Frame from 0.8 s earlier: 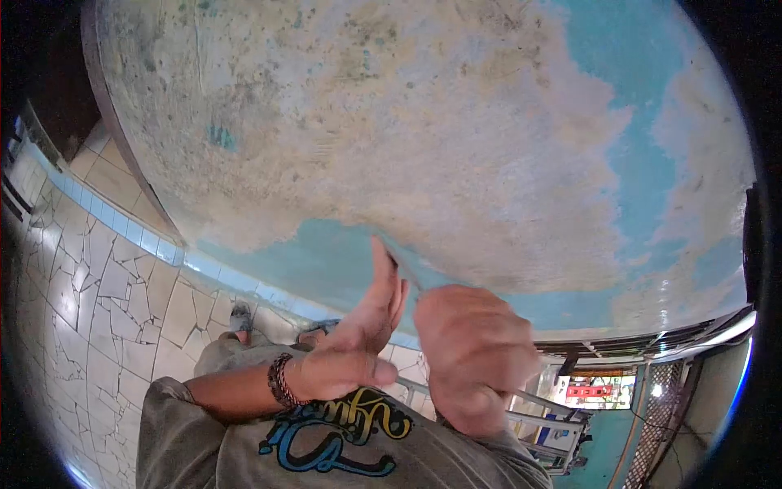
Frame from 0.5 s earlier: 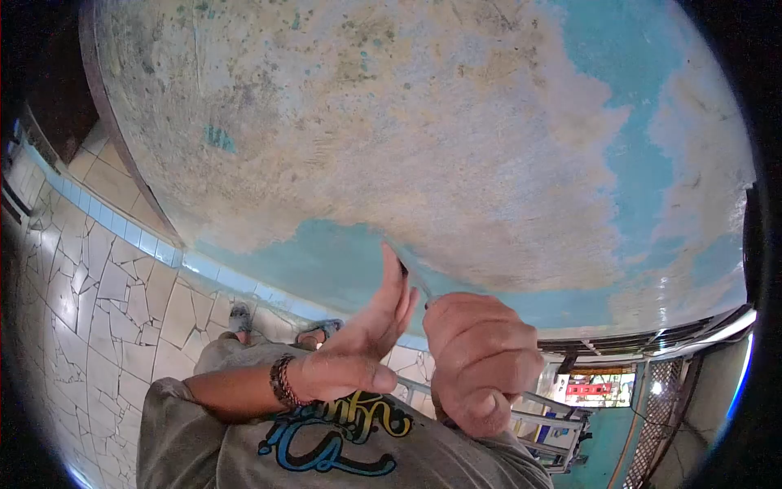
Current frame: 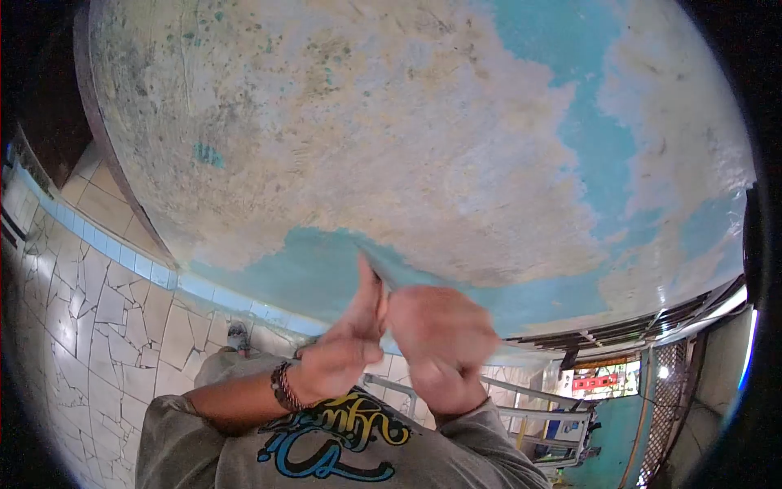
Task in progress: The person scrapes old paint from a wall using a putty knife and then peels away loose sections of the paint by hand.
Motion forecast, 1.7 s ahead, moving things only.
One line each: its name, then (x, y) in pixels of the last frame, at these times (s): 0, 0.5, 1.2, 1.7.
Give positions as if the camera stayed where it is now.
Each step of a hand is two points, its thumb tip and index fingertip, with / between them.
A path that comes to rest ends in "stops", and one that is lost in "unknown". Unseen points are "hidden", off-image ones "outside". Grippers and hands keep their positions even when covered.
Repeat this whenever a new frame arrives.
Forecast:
metal putty knife: (384, 271) (362, 262) (398, 274) (421, 275)
left hand: (383, 358)/(382, 253) (378, 344)/(367, 250) (402, 369)/(393, 254) (414, 363)/(403, 254)
right hand: (411, 365)/(419, 358) (389, 343)/(398, 337) (452, 376)/(442, 364) (475, 379)/(455, 364)

